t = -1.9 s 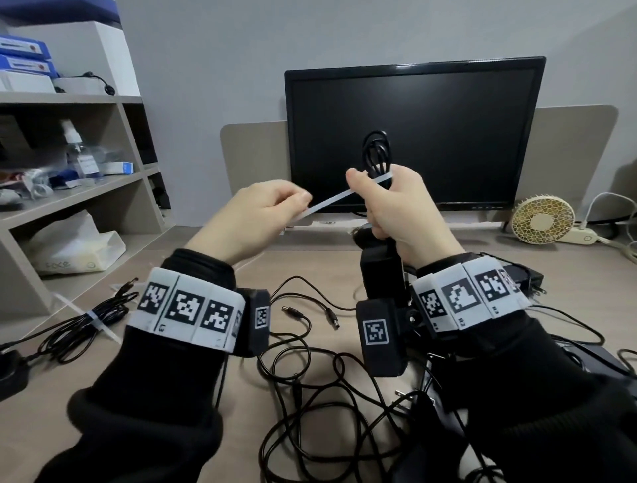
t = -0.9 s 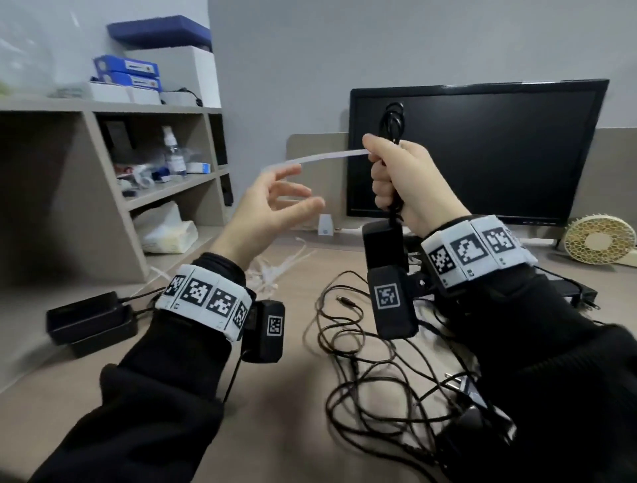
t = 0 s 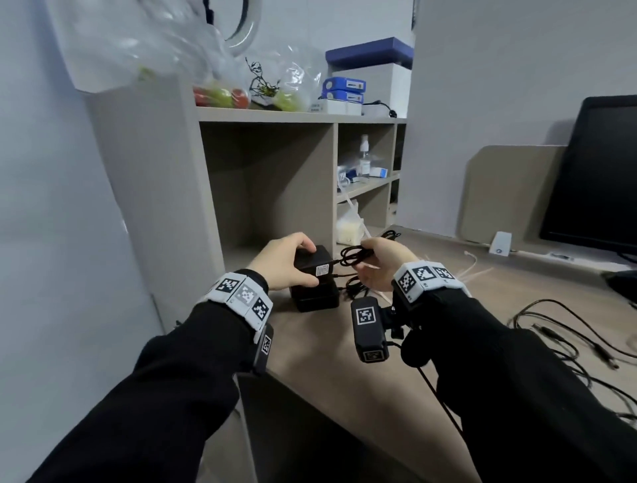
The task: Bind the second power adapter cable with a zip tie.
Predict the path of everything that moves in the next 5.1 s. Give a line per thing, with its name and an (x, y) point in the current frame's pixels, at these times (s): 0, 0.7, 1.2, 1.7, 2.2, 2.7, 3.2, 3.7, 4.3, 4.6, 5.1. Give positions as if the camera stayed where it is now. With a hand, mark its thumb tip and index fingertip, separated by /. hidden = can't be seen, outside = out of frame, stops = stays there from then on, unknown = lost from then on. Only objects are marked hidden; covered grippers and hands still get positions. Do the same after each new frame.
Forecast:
left hand: (315, 281)/(315, 254) (313, 260)/(315, 244) (306, 272)/(312, 267) (441, 243)/(443, 244) outside outside outside outside outside outside outside
right hand: (357, 246)/(354, 250) (354, 231)/(356, 243) (356, 236)/(356, 249) (458, 227)/(452, 232) outside outside outside outside outside outside outside

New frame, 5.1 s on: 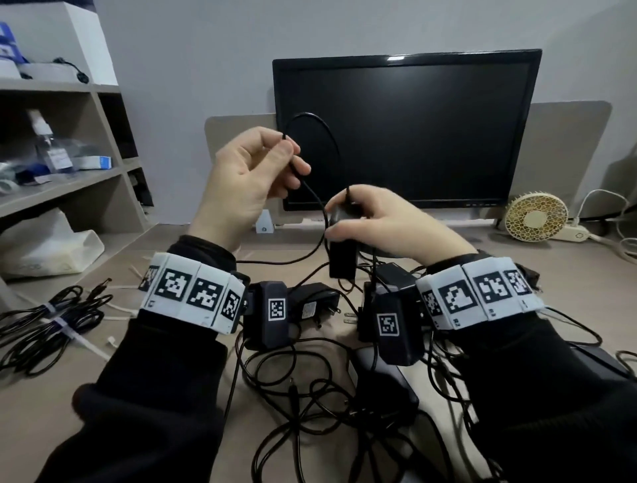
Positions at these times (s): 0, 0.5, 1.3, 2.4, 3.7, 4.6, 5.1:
black power adapter with cable: (343, 244) (354, 266) (366, 239) (364, 271) (396, 236) (379, 267) (379, 270)
left hand: (289, 148)/(297, 159) (327, 197)/(320, 203) (348, 211)/(343, 220) (316, 147)/(312, 169) (361, 230)/(360, 239) (311, 145)/(316, 141) (326, 150)/(325, 147)
right hand: (321, 225)/(323, 212) (330, 212)/(317, 227) (374, 173)/(357, 162) (299, 190)/(317, 213) (409, 123)/(405, 165) (323, 175)/(314, 210) (302, 184)/(315, 217)

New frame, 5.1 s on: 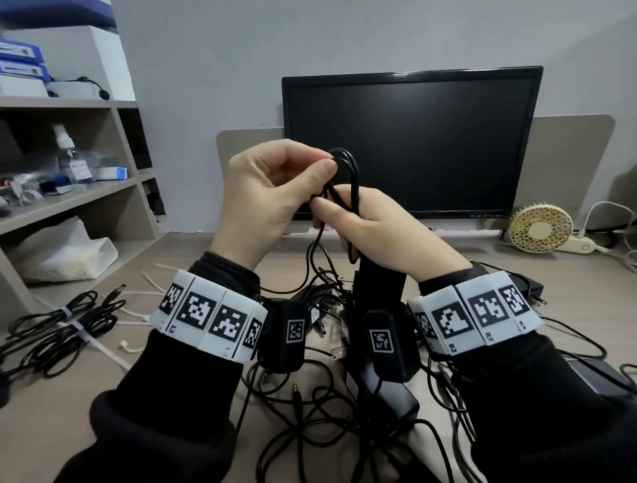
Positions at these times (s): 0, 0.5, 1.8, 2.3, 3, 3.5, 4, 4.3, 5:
black power adapter with cable: (380, 279) (400, 258) (386, 278) (377, 280) (382, 284) (381, 288) (388, 287) (391, 283) (378, 282)
left hand: (330, 166)/(329, 163) (369, 224)/(368, 248) (284, 150)/(278, 183) (328, 182)/(347, 170) (347, 202)/(320, 195) (325, 183)/(338, 180) (317, 194)/(342, 185) (324, 161)/(349, 175) (231, 288)/(226, 290)
right hand: (308, 197)/(319, 228) (379, 146)/(388, 193) (337, 170)/(342, 216) (329, 178)/(335, 225) (310, 212)/(325, 236) (302, 207)/(330, 250) (305, 210)/(339, 232) (314, 215)/(333, 232) (321, 190)/(334, 215)

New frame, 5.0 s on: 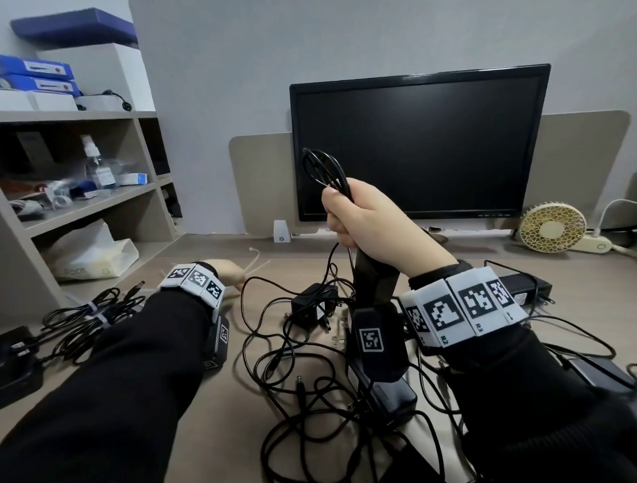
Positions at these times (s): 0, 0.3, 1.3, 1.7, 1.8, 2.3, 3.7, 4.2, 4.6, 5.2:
black power adapter with cable: (375, 278) (375, 278) (363, 279) (366, 283) (362, 281) (383, 270) (362, 280) (378, 282) (376, 275) (373, 278)
white zip tie: hidden (250, 281) (273, 171) (302, 172) (300, 185) (315, 170) (337, 177) (348, 177) (323, 186) (333, 186)
left hand: (242, 286)/(237, 288) (236, 289)/(227, 296) (249, 151)/(237, 143) (253, 169)/(227, 161) (255, 175)/(226, 167) (259, 141)/(256, 177) (323, 197)/(330, 206) (328, 188)/(316, 202) (306, 208)/(323, 183) (306, 186)/(317, 198)
right hand: (322, 191)/(333, 215) (323, 191)/(332, 214) (315, 187)/(303, 207) (333, 174)/(340, 195) (343, 169)/(341, 185) (341, 162)/(335, 175) (328, 178)/(324, 196) (324, 174)/(330, 203) (345, 152)/(341, 183) (351, 162)/(365, 186)

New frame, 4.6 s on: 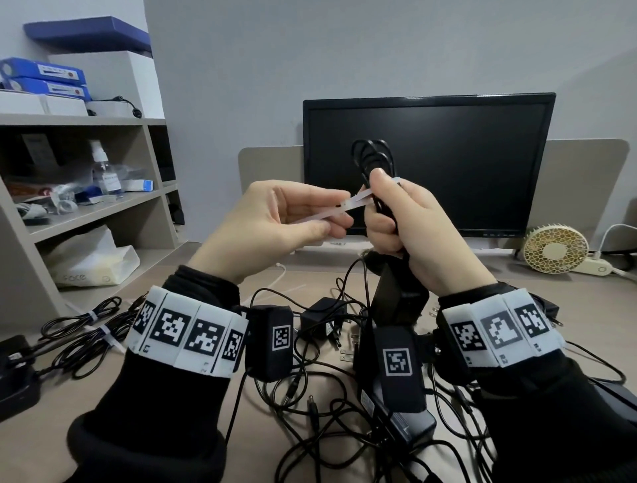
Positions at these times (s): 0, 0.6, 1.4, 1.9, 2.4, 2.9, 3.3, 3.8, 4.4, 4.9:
black power adapter with cable: (399, 296) (396, 298) (392, 307) (404, 297) (388, 303) (398, 300) (404, 294) (406, 292) (403, 301) (403, 299)
white zip tie: (348, 204) (359, 205) (361, 208) (358, 209) (362, 208) (361, 210) (365, 206) (370, 197) (409, 198) (408, 193)
left hand: (329, 225)/(349, 201) (334, 204)/(343, 216) (352, 226)/(332, 244) (358, 220)/(336, 242) (353, 229)/(335, 248) (362, 224)/(337, 246) (368, 229)/(356, 221) (345, 199)/(347, 226) (362, 209)/(361, 238) (351, 213)/(345, 239)
right hand: (371, 172)/(366, 202) (375, 182)/(392, 206) (381, 185)/(394, 198) (368, 187)/(380, 203) (371, 186)/(380, 200) (368, 189)/(379, 205) (372, 192)/(370, 191) (380, 177)/(392, 162) (355, 192)/(376, 220) (352, 198)/(366, 225)

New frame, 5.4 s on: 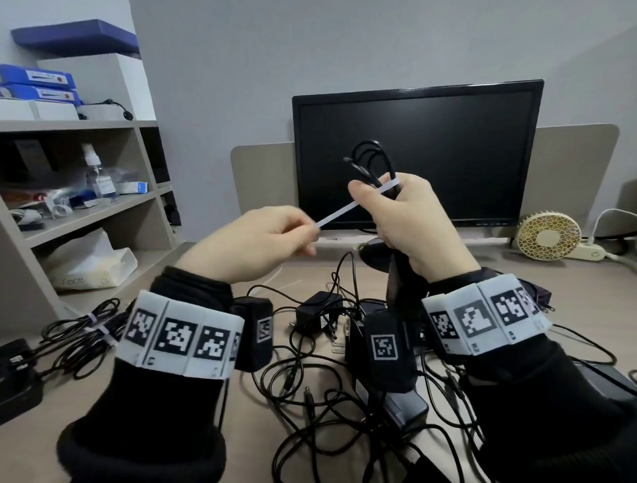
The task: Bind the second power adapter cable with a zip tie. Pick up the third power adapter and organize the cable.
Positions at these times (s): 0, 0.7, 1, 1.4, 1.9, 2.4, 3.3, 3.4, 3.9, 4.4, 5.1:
black power adapter with cable: (407, 285) (393, 286) (299, 283) (71, 329) outside outside hidden hidden hidden hidden hidden
black power adapter with cable: (318, 312) (318, 312) (318, 312) (318, 312) (318, 312) (318, 312) (318, 312) (318, 312) (315, 294) (338, 208) (379, 214)
white zip tie: (349, 206) (337, 180) (165, 185) outside (50, 235) hidden hidden hidden hidden hidden hidden
left hand: (319, 225)/(323, 243) (339, 181)/(289, 222) (180, 215)/(72, 175) (59, 340)/(54, 312) outside outside (288, 309)/(290, 314) (311, 312)/(304, 312) (315, 286)/(302, 261) (318, 232)/(300, 187) (314, 171)/(325, 176)
right hand: (352, 183)/(375, 206) (315, 159)/(352, 193) (230, 156)/(253, 167) (66, 204)/(51, 212) (27, 272)/(67, 261) (37, 310)/(84, 301) (294, 265)/(289, 271) (312, 264)/(308, 268) (322, 260)/(315, 257) (340, 212)/(352, 189) (376, 224)/(380, 205)

